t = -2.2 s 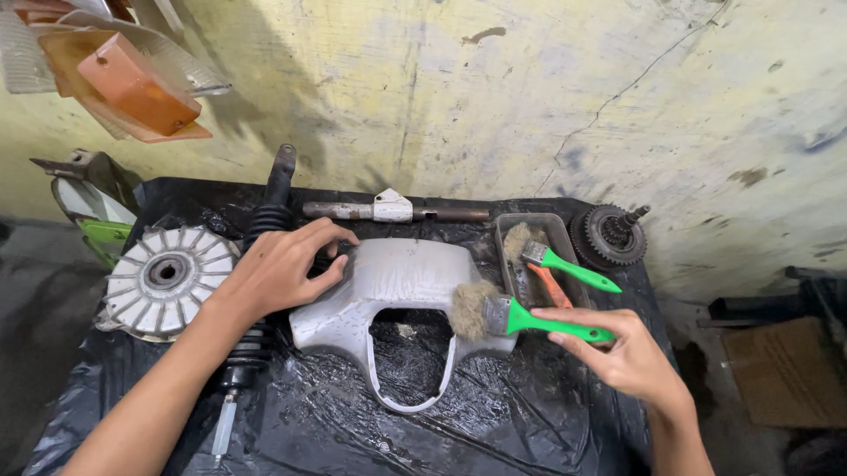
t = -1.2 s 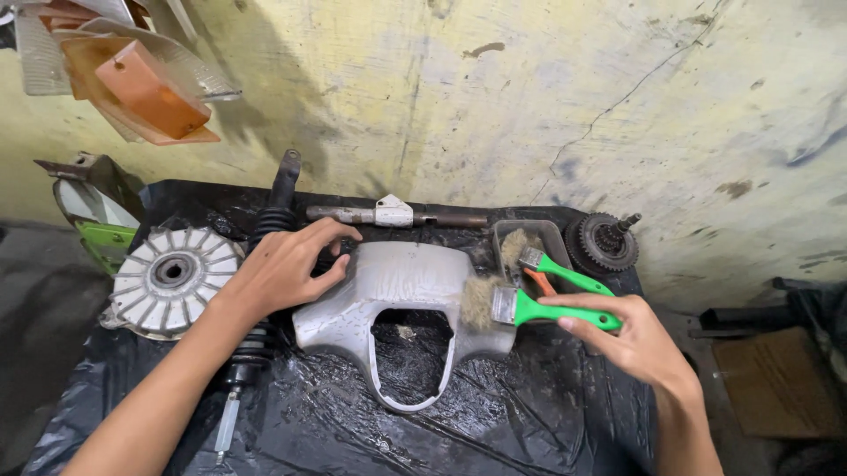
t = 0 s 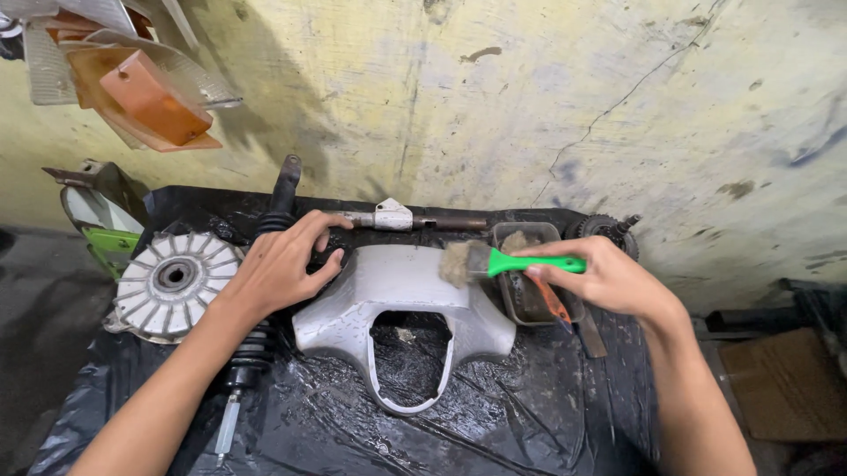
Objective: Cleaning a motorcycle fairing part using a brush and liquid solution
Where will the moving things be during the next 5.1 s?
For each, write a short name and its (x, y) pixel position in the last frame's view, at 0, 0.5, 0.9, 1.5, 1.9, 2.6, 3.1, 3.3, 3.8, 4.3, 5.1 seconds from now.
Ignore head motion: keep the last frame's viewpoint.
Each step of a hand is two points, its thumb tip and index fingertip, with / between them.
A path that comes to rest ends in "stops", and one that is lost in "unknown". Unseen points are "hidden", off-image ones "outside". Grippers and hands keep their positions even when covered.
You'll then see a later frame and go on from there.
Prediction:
large green-handled paintbrush: (504, 263) (532, 275) (461, 256) (452, 257) (515, 271) (462, 274) (477, 268) (415, 260) (468, 259) (441, 263) (464, 262)
left hand: (338, 253)/(347, 223) (339, 253)/(348, 225) (329, 249)/(336, 235) (307, 235)/(305, 258) (318, 238)/(326, 250) (291, 238)/(259, 217) (300, 233)/(291, 209) (295, 219)/(299, 227) (294, 217)/(304, 202) (295, 234)/(307, 185) (290, 225)/(280, 216)
right hand: (537, 275)/(518, 264) (560, 284)/(538, 269) (487, 265)/(468, 251) (480, 263)/(459, 249) (546, 272)/(522, 263) (493, 278)/(473, 272) (510, 271)/(492, 265) (447, 266)/(429, 255) (499, 261)/(486, 258) (472, 267)/(456, 260) (492, 269)/(484, 273)

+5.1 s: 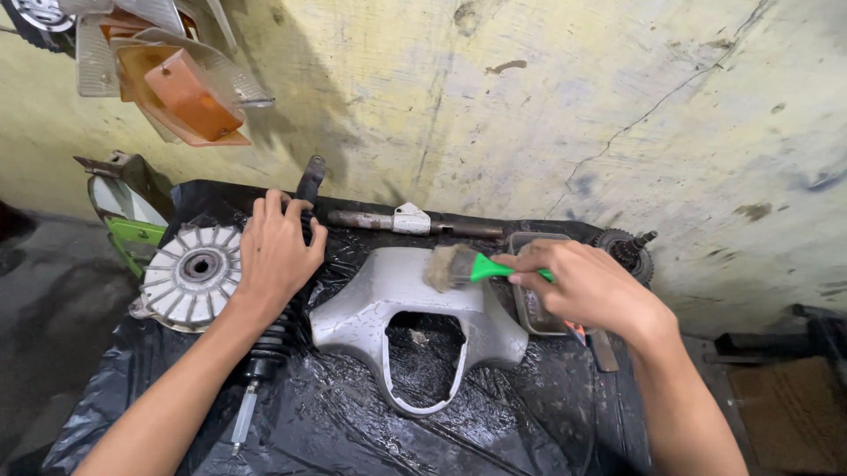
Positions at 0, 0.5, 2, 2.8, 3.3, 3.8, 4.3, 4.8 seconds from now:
large green-handled paintbrush: (484, 268) (474, 283) (404, 248) (560, 290) (530, 278) (424, 271) (366, 290) (492, 279)
left hand: (313, 223)/(304, 213) (343, 242)/(355, 236) (337, 242)/(348, 230) (332, 244)/(348, 230) (332, 245)/(349, 230) (333, 245)/(346, 229) (331, 238)/(346, 224) (330, 238)/(346, 223)
right hand: (513, 276)/(503, 280) (506, 289)/(501, 300) (428, 252)/(425, 258) (593, 302)/(568, 287) (561, 278)/(549, 271) (450, 265)/(440, 264) (389, 288)/(379, 289) (526, 281)/(507, 274)

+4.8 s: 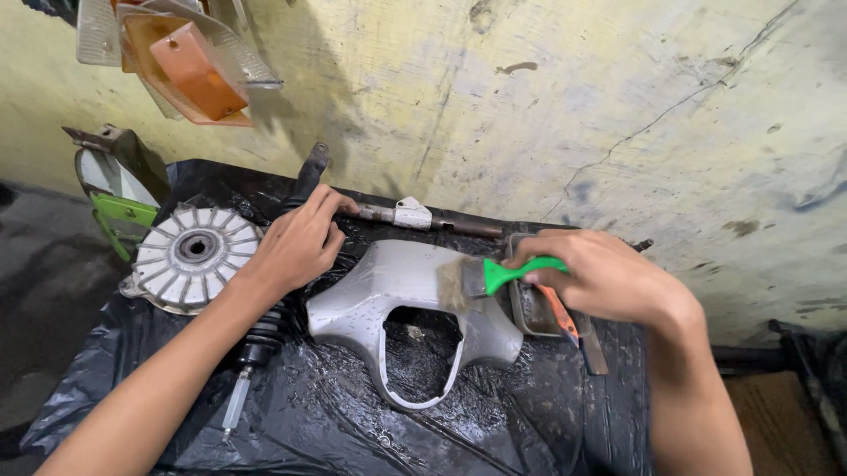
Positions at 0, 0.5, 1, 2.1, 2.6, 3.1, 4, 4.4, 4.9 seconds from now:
large green-handled paintbrush: (496, 275) (359, 313) (399, 289) (405, 305) (412, 340) (408, 355) (362, 370) (380, 403) (391, 401)
right hand: (531, 278)/(512, 270) (422, 317)/(370, 305) (465, 289)/(414, 283) (457, 309)/(433, 307) (476, 329)/(426, 338) (434, 353)/(419, 330) (371, 362)/(368, 365) (393, 395)/(387, 398) (408, 393)/(396, 400)

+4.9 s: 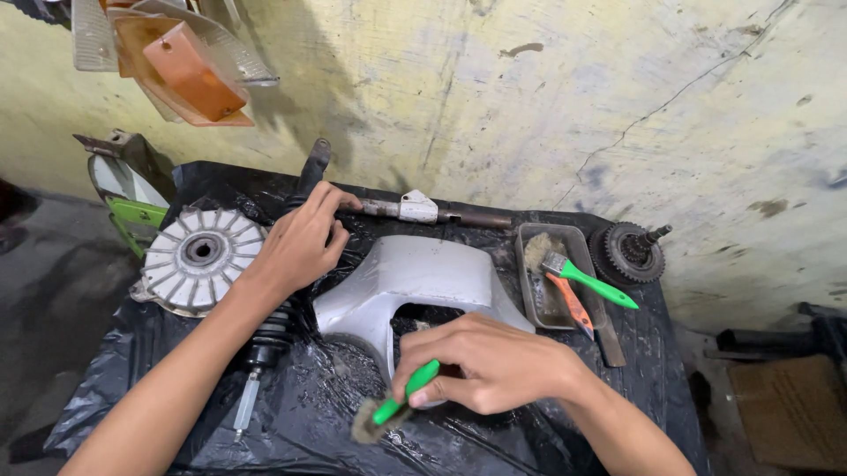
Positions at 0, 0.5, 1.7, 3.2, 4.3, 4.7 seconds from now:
large green-handled paintbrush: (392, 406) (488, 366) (532, 302) (547, 266) (486, 213) (490, 224)
right hand: (409, 398)/(398, 404) (481, 353)/(464, 353) (555, 257)/(541, 259) (588, 230)/(577, 234) (507, 176)/(523, 167) (518, 192)/(525, 186)

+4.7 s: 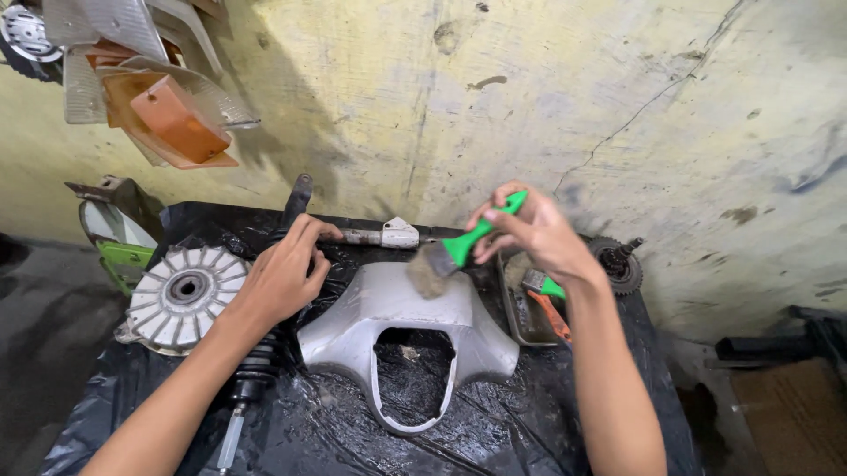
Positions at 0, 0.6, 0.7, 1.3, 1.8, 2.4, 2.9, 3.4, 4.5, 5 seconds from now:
large green-handled paintbrush: (462, 246) (457, 240) (435, 244) (443, 248) (412, 254) (409, 255) (457, 243) (504, 239) (440, 246) (466, 239)
right hand: (485, 214)/(493, 209) (476, 212)/(491, 202) (458, 224)/(473, 214) (465, 225)/(476, 215) (437, 243)/(446, 232) (432, 246)/(444, 236) (478, 218)/(490, 210) (526, 195)/(530, 197) (463, 215)/(472, 211) (489, 207)/(501, 203)

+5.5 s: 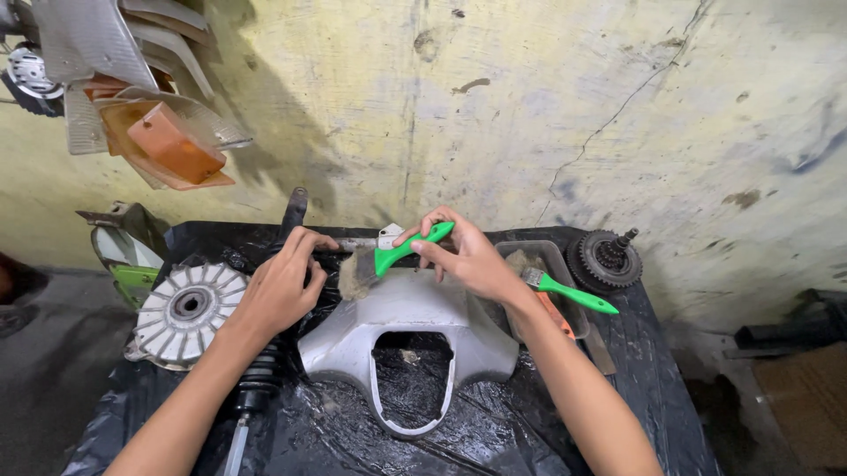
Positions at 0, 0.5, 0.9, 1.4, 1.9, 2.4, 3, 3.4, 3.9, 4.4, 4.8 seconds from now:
large green-handled paintbrush: (389, 258) (452, 239) (374, 274) (483, 242) (478, 248) (403, 279) (476, 252) (495, 244) (492, 247) (488, 259) (428, 292)
right hand: (414, 247)/(423, 237) (470, 213)/(481, 203) (400, 261)/(408, 250) (505, 216)/(514, 205) (494, 224)/(503, 212) (423, 254)/(434, 240) (497, 222)/(503, 210) (515, 210)/(520, 199) (512, 216)/(517, 206) (508, 223)/(512, 215) (445, 256)/(449, 244)

